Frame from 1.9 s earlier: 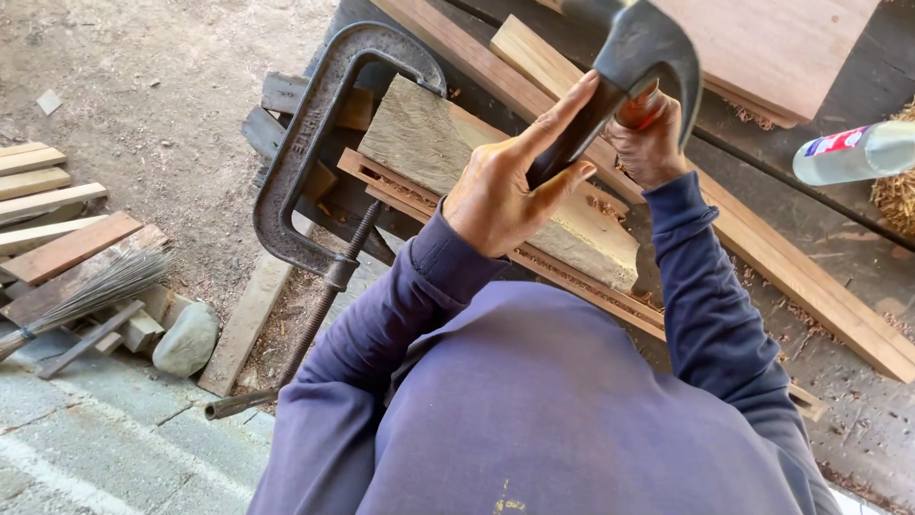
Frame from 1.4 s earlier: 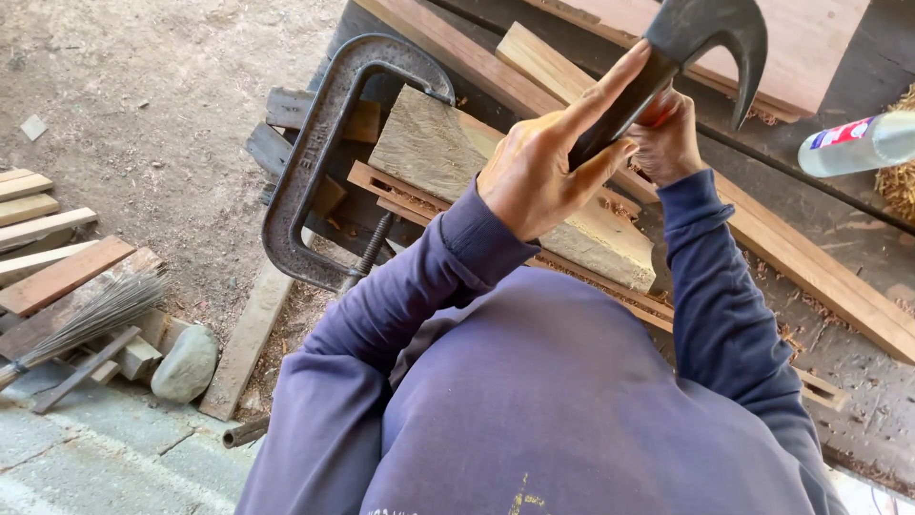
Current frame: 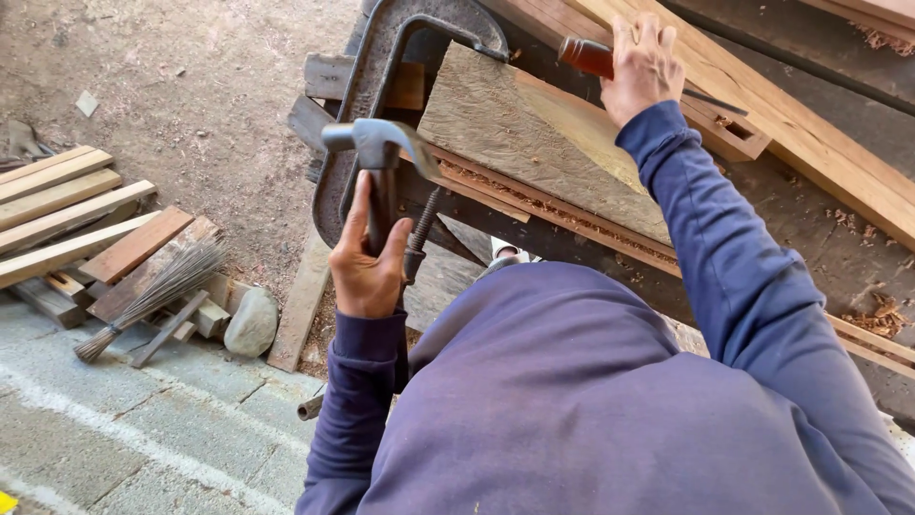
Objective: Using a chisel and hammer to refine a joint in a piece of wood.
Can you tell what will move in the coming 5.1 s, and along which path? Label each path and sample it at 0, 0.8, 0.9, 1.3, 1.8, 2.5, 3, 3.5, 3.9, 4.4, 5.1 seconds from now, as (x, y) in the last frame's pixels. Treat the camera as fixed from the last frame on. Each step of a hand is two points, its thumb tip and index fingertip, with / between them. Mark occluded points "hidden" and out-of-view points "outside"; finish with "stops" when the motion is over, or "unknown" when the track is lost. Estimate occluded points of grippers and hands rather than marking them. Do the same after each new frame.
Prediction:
claw hammer: (382, 207) (360, 213) (361, 209) (373, 206) (411, 244) (411, 216) (409, 221) (461, 272) (608, 320) (611, 293) (405, 210)
red-handled chisel: (636, 72) (687, 109) (699, 144) (639, 262) (618, 235) (601, 305) (613, 328) (661, 316) outside (871, 319) (696, 272)
wooden rail with a mortise at each end: (550, 21) (586, 59) (577, 72) (497, 175) (540, 180) (546, 217) (530, 259) (570, 296) (649, 302) (648, 271) (556, 240)
left hand: (408, 225)/(365, 174) (389, 225)/(341, 176) (389, 222)/(341, 172) (397, 219)/(350, 165) (430, 257)/(392, 204) (425, 240)/(392, 173) (425, 247)/(404, 175) (465, 301)/(461, 227) (608, 353)/(632, 268) (623, 326)/(631, 249) (440, 238)/(388, 157)
right hand: (616, 73)/(628, 12) (651, 108)/(674, 105) (663, 140)/(682, 136) (594, 261)/(610, 228) (588, 236)/(593, 199) (567, 296)/(575, 269) (584, 294)/(607, 295) (627, 300)/(654, 285) (911, 308)/(901, 309) (840, 279)/(841, 285) (667, 245)/(672, 240)

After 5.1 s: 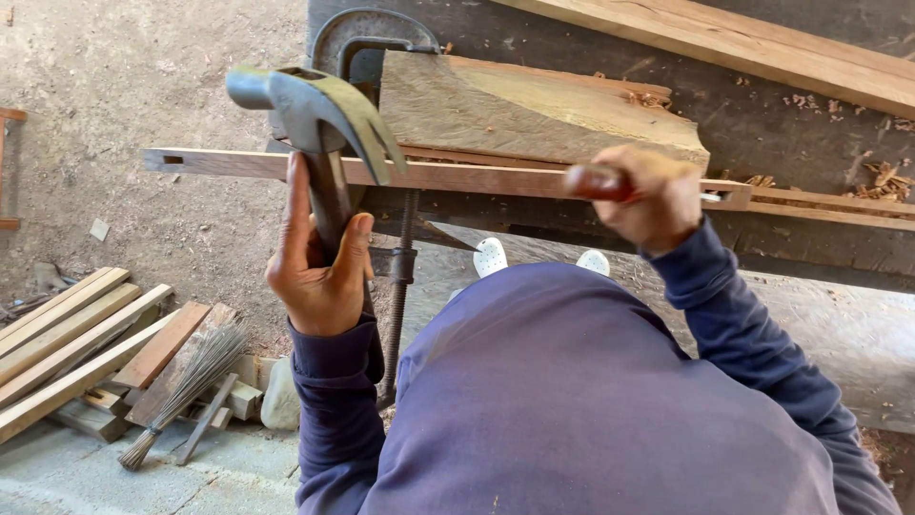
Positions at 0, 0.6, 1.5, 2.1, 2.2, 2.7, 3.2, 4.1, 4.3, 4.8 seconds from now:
claw hammer: (330, 203) (223, 218) (280, 205) (311, 221) (314, 223) (334, 210) (397, 186) (410, 121) (421, 130) (431, 166)
red-handled chisel: (629, 186) (522, 185) (548, 183) (676, 65) (670, 55) (649, 56) (582, 59) (543, 64) (551, 68) (550, 62)
wooden rail with a mortise at each end: (446, 177) (415, 173) (458, 166) (560, 19) (551, 13) (535, 27) (482, 19) (431, 8) (422, 9) outside
left hand: (371, 220)/(300, 162) (263, 228)/(184, 184) (310, 215)/(252, 169) (341, 233)/(282, 196) (343, 230)/(279, 192) (366, 218)/(300, 179) (424, 197)/(373, 150) (431, 140)/(396, 86) (439, 145)/(408, 93) (439, 191)/(428, 133)
right hand: (596, 171)/(596, 164) (509, 197)/(506, 169) (540, 186)/(536, 161) (643, 72)/(660, 43) (635, 66)/(653, 34) (614, 71)/(627, 35) (558, 62)/(559, 36) (536, 68)/(530, 25) (543, 77)/(534, 25) (535, 67)/(530, 14)

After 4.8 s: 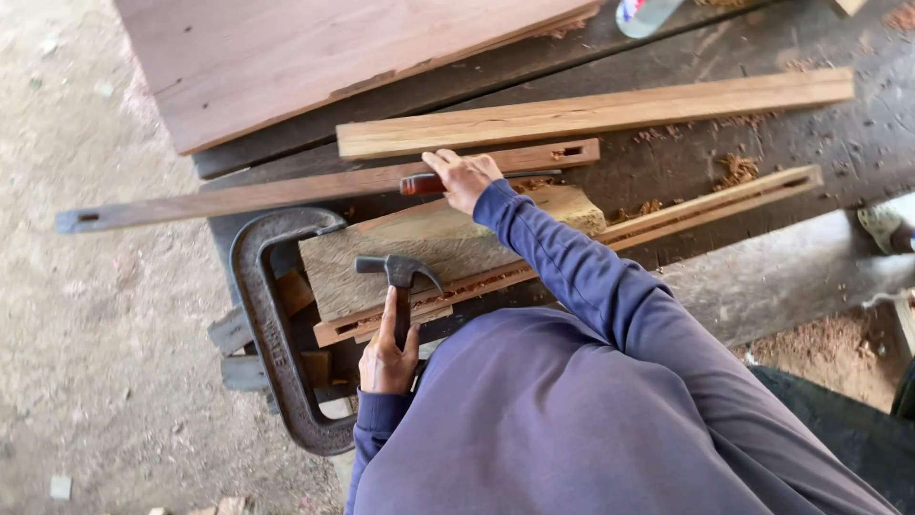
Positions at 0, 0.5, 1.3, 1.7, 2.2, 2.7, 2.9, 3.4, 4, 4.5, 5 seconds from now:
claw hammer: (402, 312) (403, 310) (400, 314) (403, 315) (407, 302) (417, 296) (411, 290) (385, 272) (384, 189) (395, 232) (395, 232)
red-handled chisel: (460, 180) (457, 197) (520, 210) (621, 195) (592, 229) (453, 335) (454, 326) (446, 310) (447, 323) (422, 313) (408, 311)
wooden rail with a mortise at each end: (336, 186) (358, 181) stops
left hand: (418, 329)/(388, 286) (417, 326)/(388, 285) (415, 327)/(386, 288) (416, 329)/(388, 288) (419, 316)/(391, 275) (428, 307)/(389, 264) (419, 302)/(388, 259) (392, 283)/(381, 240) (398, 201)/(381, 162) (408, 360)/(392, 289) (397, 339)/(397, 286)
right hand: (449, 187)/(429, 151) (444, 204)/(428, 178) (480, 213)/(485, 202) (589, 174)/(593, 173) (584, 247)/(571, 211) (451, 357)/(424, 332) (447, 356)/(423, 334) (426, 337)/(409, 304) (429, 347)/(412, 318) (396, 348)/(387, 322) (433, 309)/(422, 282)

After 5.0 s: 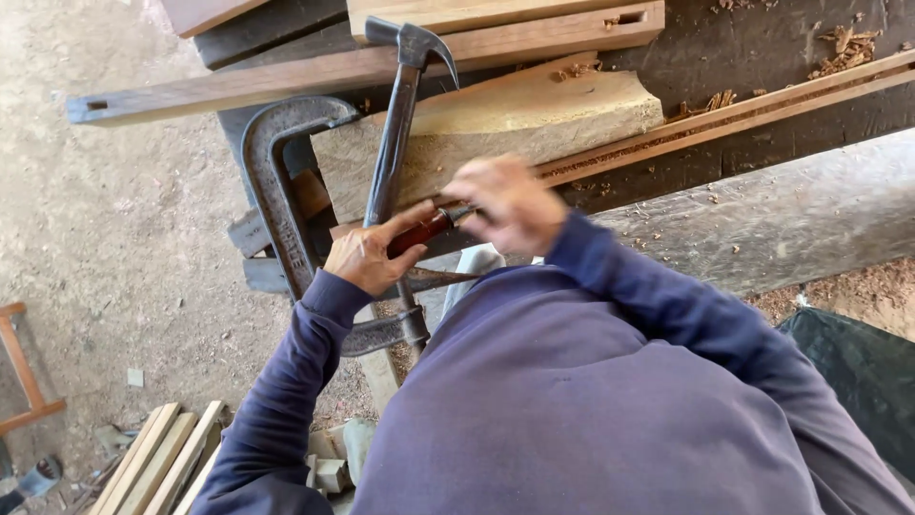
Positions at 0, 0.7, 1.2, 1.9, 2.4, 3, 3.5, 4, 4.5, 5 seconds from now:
red-handled chisel: (436, 223) (497, 218) (517, 208) (515, 205) (516, 204) (525, 200) (560, 188) (593, 177) (543, 187) (563, 181)
left hand: (425, 253)/(424, 195) (481, 245)/(494, 211) (505, 234)/(518, 199) (494, 232)/(507, 199) (502, 229)/(516, 195) (511, 225)/(525, 192) (546, 210)/(557, 178) (574, 202)/(586, 170) (523, 209)/(536, 179) (545, 209)/(556, 175)
right hand: (463, 221)/(450, 189) (871, 95)/(905, 101) (861, 107)/(910, 104) (864, 97)/(904, 100) (851, 105)/(900, 97) (837, 105)/(885, 103) (834, 106)/(881, 101) (829, 103)/(877, 96) (830, 93)/(878, 95) (837, 93)/(882, 94)

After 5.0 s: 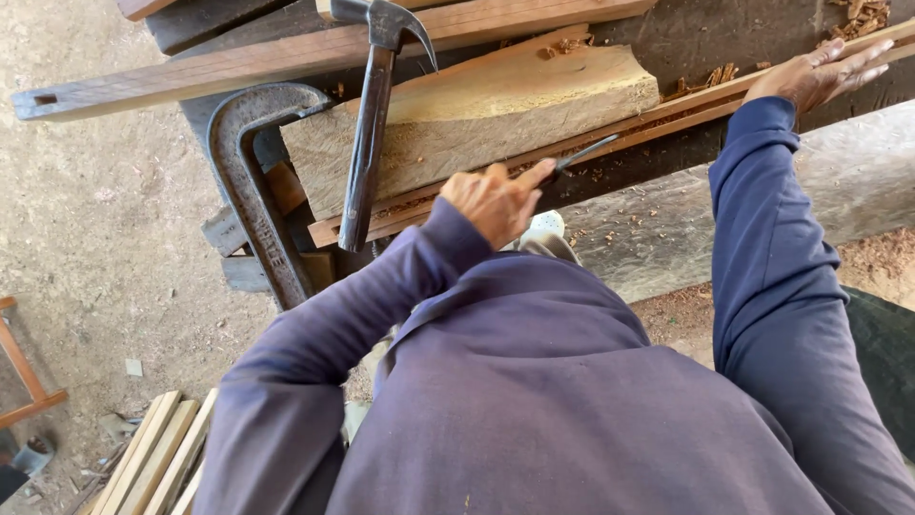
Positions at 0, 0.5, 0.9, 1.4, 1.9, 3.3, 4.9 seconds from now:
red-handled chisel: (552, 167) (538, 173) (533, 169) (497, 183) (506, 179) (608, 138) (420, 193)
left hand: (535, 199)/(544, 161) (524, 199)/(536, 160) (512, 199)/(525, 162) (482, 213)/(492, 177) (489, 207)/(502, 170) (584, 166)/(596, 130) (408, 217)/(416, 185)
right hand: (851, 43)/(901, 40) (846, 46)/(900, 39) (845, 37)/(895, 31) (847, 36)/(896, 32) (848, 39)/(899, 36) (831, 42)/(883, 34) (829, 19)/(823, 37)

